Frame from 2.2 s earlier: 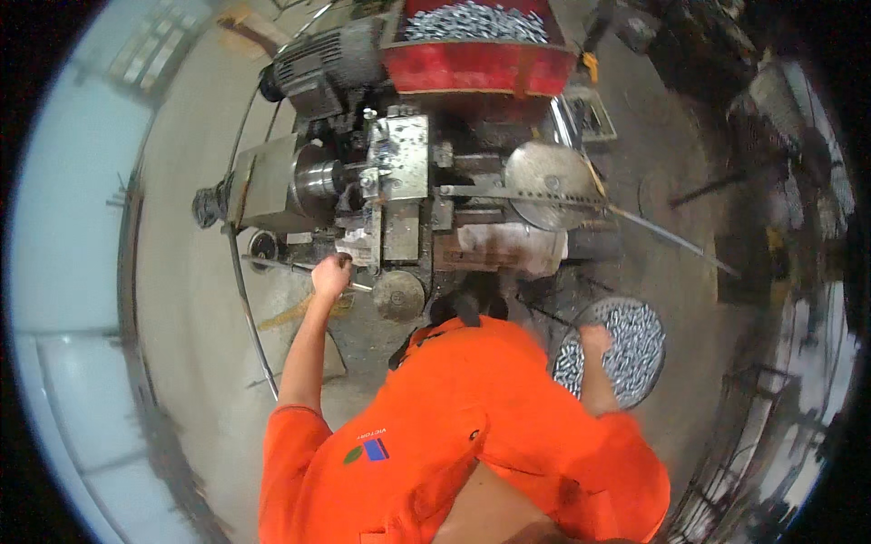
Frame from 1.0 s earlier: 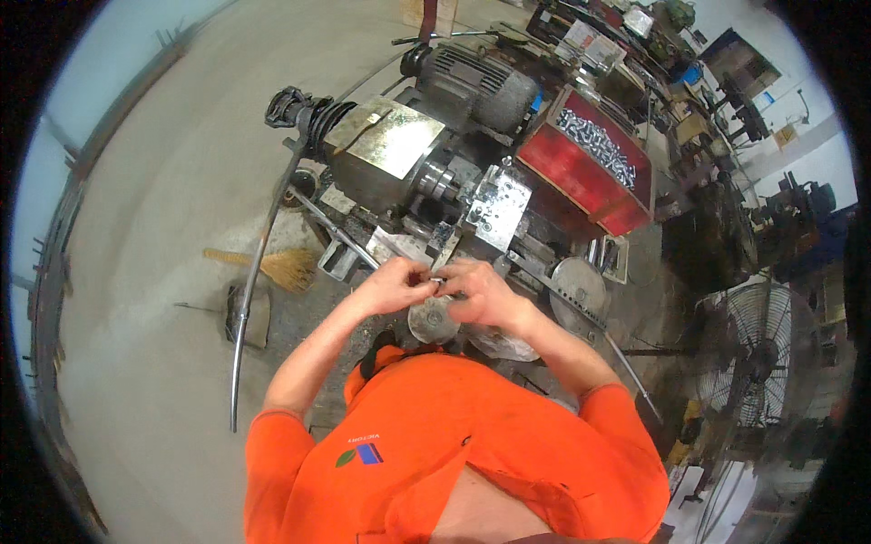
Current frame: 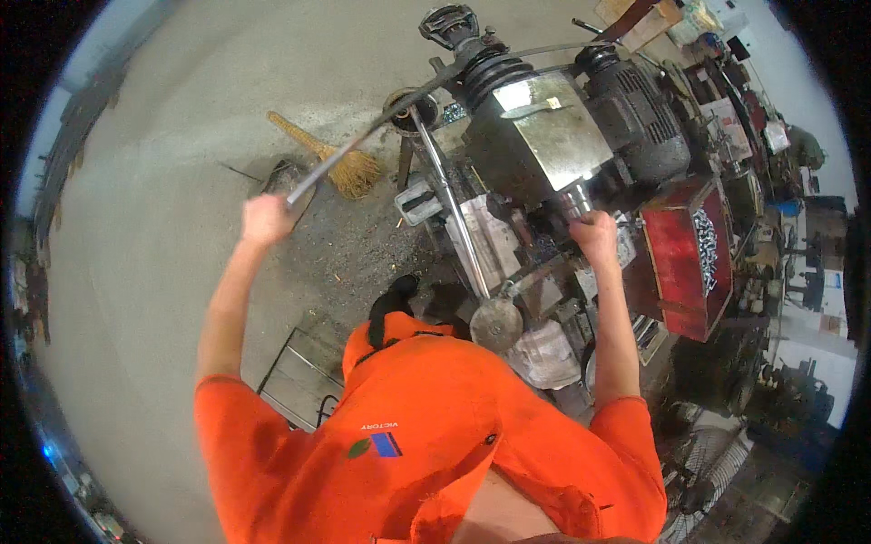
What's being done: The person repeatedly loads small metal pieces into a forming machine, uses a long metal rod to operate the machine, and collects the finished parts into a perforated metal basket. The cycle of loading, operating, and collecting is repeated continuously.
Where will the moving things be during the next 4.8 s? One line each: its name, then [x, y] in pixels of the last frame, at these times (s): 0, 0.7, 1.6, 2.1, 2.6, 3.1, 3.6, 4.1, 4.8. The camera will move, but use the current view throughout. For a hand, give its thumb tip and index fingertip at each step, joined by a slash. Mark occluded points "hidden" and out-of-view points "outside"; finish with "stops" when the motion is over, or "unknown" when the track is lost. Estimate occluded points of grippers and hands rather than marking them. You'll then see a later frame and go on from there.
long curved metal lever rod: [351, 144] [311, 118] [311, 118] [311, 118] [311, 118] [311, 118] [311, 118] [311, 118] [296, 140]
metal lever on large round disc: [608, 440] [608, 440] [590, 443] [543, 419] [562, 427] [614, 445] stops
sliding steel tool block: [610, 265] [610, 265] [556, 221] [597, 250] [600, 252] [609, 256] stops
small silver metal piece: [582, 218] [583, 229] [583, 229] [583, 229] [583, 229] [583, 229] [583, 229] [583, 229] [565, 206]
left hand: [277, 207]/[271, 201] [345, 162]/[344, 153] [415, 150]/[404, 155] [429, 158]/[429, 156] [431, 161]/[420, 169] [395, 191]/[391, 177] [404, 206]/[400, 195] [378, 174]/[377, 164] [240, 180]/[233, 192]
right hand: [575, 225]/[577, 223] [571, 263]/[577, 240] [580, 434]/[588, 433] [513, 421]/[514, 424] [543, 439]/[548, 442] [550, 420]/[574, 419] [521, 425]/[526, 420] [595, 283]/[603, 264] [551, 225]/[556, 217]

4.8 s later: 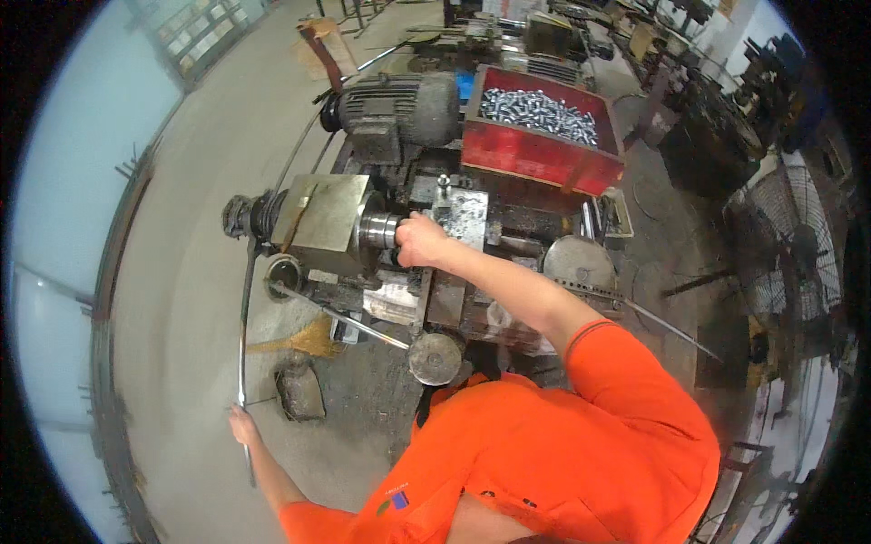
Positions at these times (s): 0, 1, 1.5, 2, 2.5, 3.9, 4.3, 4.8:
long curved metal lever rod: [244, 354] [284, 325] [284, 325] [284, 325] [284, 325] [249, 348] [231, 331] [232, 340]
small silver metal piece: hidden hidden hidden [588, 396] [485, 316] [429, 229] [428, 233] [427, 237]
left hand: [236, 402]/[241, 413] [376, 310]/[368, 311] [370, 308]/[362, 307] [399, 307]/[395, 308] [484, 315]/[475, 325] [249, 393]/[244, 390] [219, 364]/[215, 356] [340, 333]/[339, 327]
right hand: [410, 255]/[411, 244] [546, 406]/[550, 401] [567, 416]/[569, 418] [584, 401]/[586, 394] [497, 355]/[482, 329] [432, 242]/[430, 237] [435, 250]/[427, 239] [539, 327]/[536, 306]

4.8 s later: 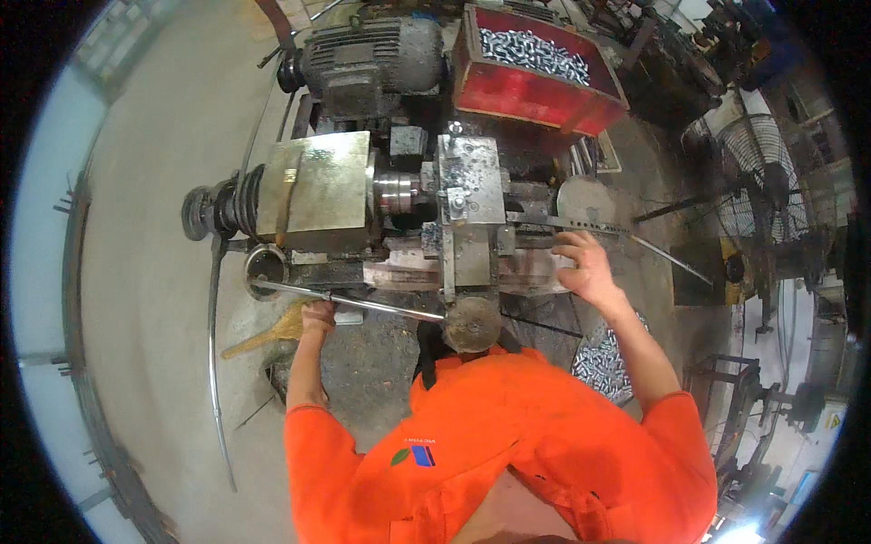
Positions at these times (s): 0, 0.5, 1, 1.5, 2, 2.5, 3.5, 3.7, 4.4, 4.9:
long curved metal lever rod: [212, 354] [212, 354] [212, 354] [212, 354] [212, 354] [212, 354] [267, 356] [269, 358] [295, 366] [295, 366]
metal lever on large round disc: [672, 258] [667, 259] [601, 308] [612, 308] [671, 258] stops
small silver metal piece: [435, 194] [435, 194] [435, 194] [435, 194] [435, 194] [435, 194] [409, 190] [415, 187] hidden hidden
left hand: [332, 317]/[329, 311] [297, 309]/[293, 310] [301, 280]/[296, 284] [298, 282]/[289, 291] [305, 308]/[300, 312] [353, 309]/[341, 314] [279, 408]/[285, 418] [295, 412]/[303, 420] [372, 290]/[366, 287] [368, 286]/[363, 283]
right hand: [564, 269]/[556, 249] [651, 263]/[655, 250] [590, 333]/[592, 330] [602, 327]/[607, 328] [621, 274]/[637, 251] [586, 343]/[587, 337] [416, 210]/[415, 200] [433, 197]/[436, 185] [565, 336]/[566, 324] [589, 347]/[592, 345]

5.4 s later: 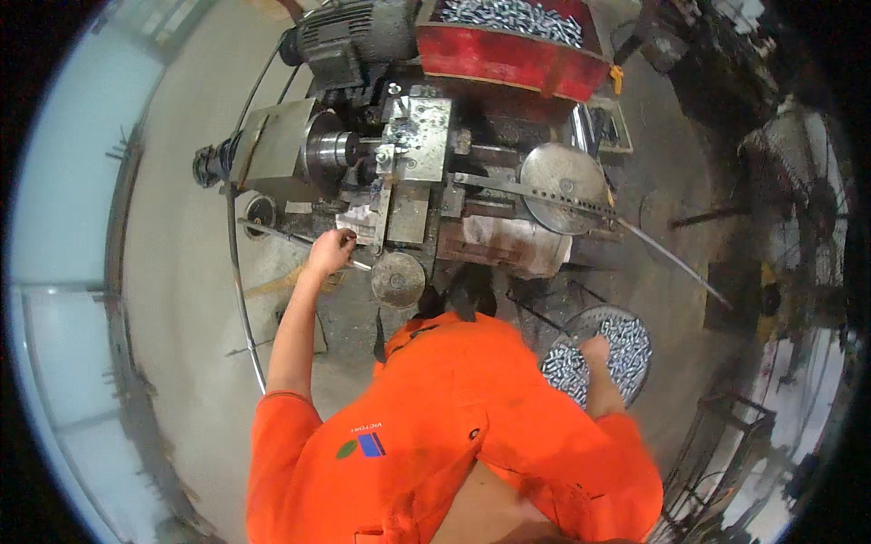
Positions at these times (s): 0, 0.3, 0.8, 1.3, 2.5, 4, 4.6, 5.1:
long curved metal lever rod: [240, 292] [240, 292] [240, 292] [240, 292] [209, 281] [218, 278] stops
metal lever on large round disc: [675, 260] [675, 260] [675, 260] [675, 260] hidden [661, 279] [579, 301] [660, 267]
small silver metal piece: hidden [540, 273] [419, 231] [367, 218] [413, 128] [384, 144] stops
left hand: [357, 239]/[355, 235] [380, 220]/[390, 224] [415, 217]/[432, 234] [362, 225]/[367, 227] [220, 327]/[218, 325] [283, 231]/[286, 240] [292, 224]/[293, 224] [307, 227]/[312, 239]
right hand: [589, 345]/[593, 348] [549, 298]/[545, 285] [435, 273]/[423, 241] [391, 236]/[381, 225] [410, 137]/[418, 130] [652, 277]/[659, 277] [563, 331]/[567, 334] [659, 277]/[670, 273]

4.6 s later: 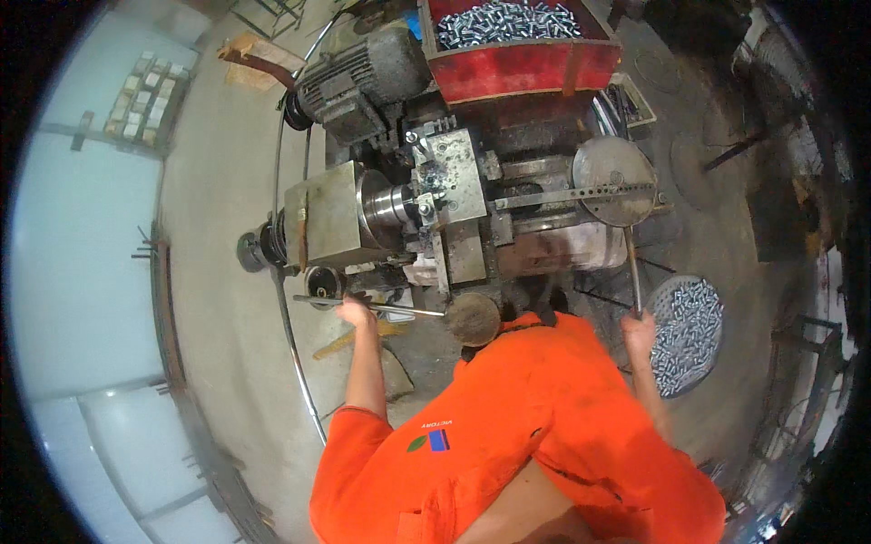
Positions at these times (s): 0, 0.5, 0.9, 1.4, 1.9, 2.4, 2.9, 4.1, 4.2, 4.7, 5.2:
long curved metal lever rod: [295, 360] [295, 360] [295, 360] [295, 360] [295, 360] [326, 350] [314, 345] stops
metal lever on large round disc: [637, 288] [703, 229] [720, 226] stops
small silver metal piece: [419, 201] [419, 201] [419, 201] [419, 201] [419, 201] [399, 203] hidden hidden hidden hidden hidden
small silver metal piece: hidden hidden hidden hidden hidden hidden hidden hidden hidden [484, 274] [447, 288]
left hand: [347, 289]/[348, 290] [363, 289]/[371, 299] [381, 311]/[370, 311] [407, 304]/[400, 300] [360, 320]/[356, 315] [341, 400]/[352, 405] [346, 323]/[343, 322] [404, 290]/[401, 286] [411, 284]/[410, 279] [474, 271]/[493, 280] [444, 286]/[454, 302]
right hand: [630, 319]/[635, 320] [704, 236]/[714, 227] [644, 288]/[654, 263] [634, 327]/[635, 319] [467, 200]/[456, 182] [411, 214]/[412, 202] [526, 121]/[510, 89] [648, 311]/[651, 310] [646, 300]/[646, 296] [510, 303]/[489, 291] [471, 312]/[458, 307]

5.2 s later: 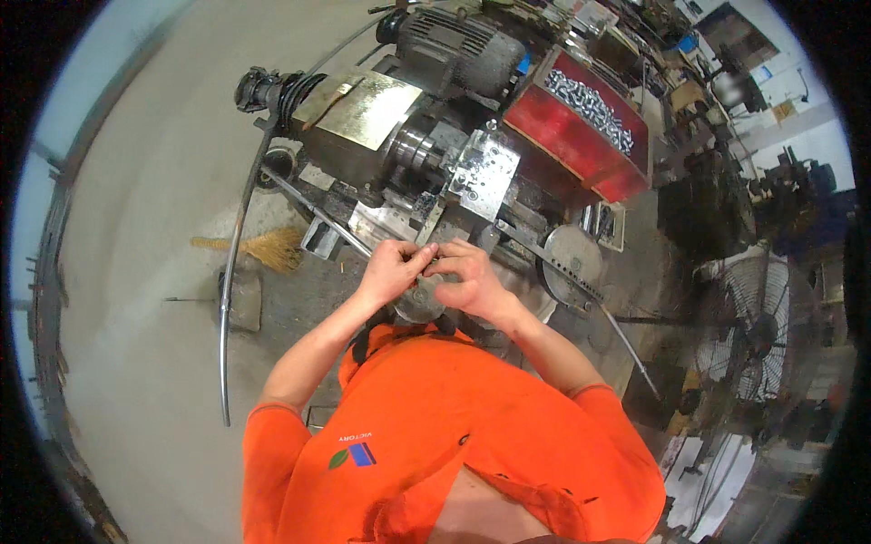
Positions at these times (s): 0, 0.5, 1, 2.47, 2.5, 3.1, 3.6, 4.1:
long curved metal lever rod: [229, 272] [229, 272] [230, 224] [208, 221] stops
metal lever on large round disc: [631, 352] hidden hidden [630, 356] [625, 353] [547, 368] [556, 365] [637, 345]
sliding steel tool block: [483, 174] [483, 174] [483, 174] [483, 174] [486, 176] [463, 177] [484, 176] [500, 167]
small silver metal piece: [437, 253] [436, 156] [443, 159] [450, 166] stops
left hand: [434, 249]/[424, 270] [221, 270]/[214, 253] [216, 293]/[212, 292] [280, 225]/[276, 224] [279, 221]/[275, 221] [298, 192]/[298, 195] [300, 197]/[298, 206] [293, 256]/[289, 258]
right hand: [444, 287]/[435, 275] [437, 170]/[438, 166] [440, 167]/[446, 165] [611, 346]/[626, 333] [611, 349]/[626, 338] [527, 391]/[529, 393] [539, 389]/[543, 389] [592, 330]/[616, 316]

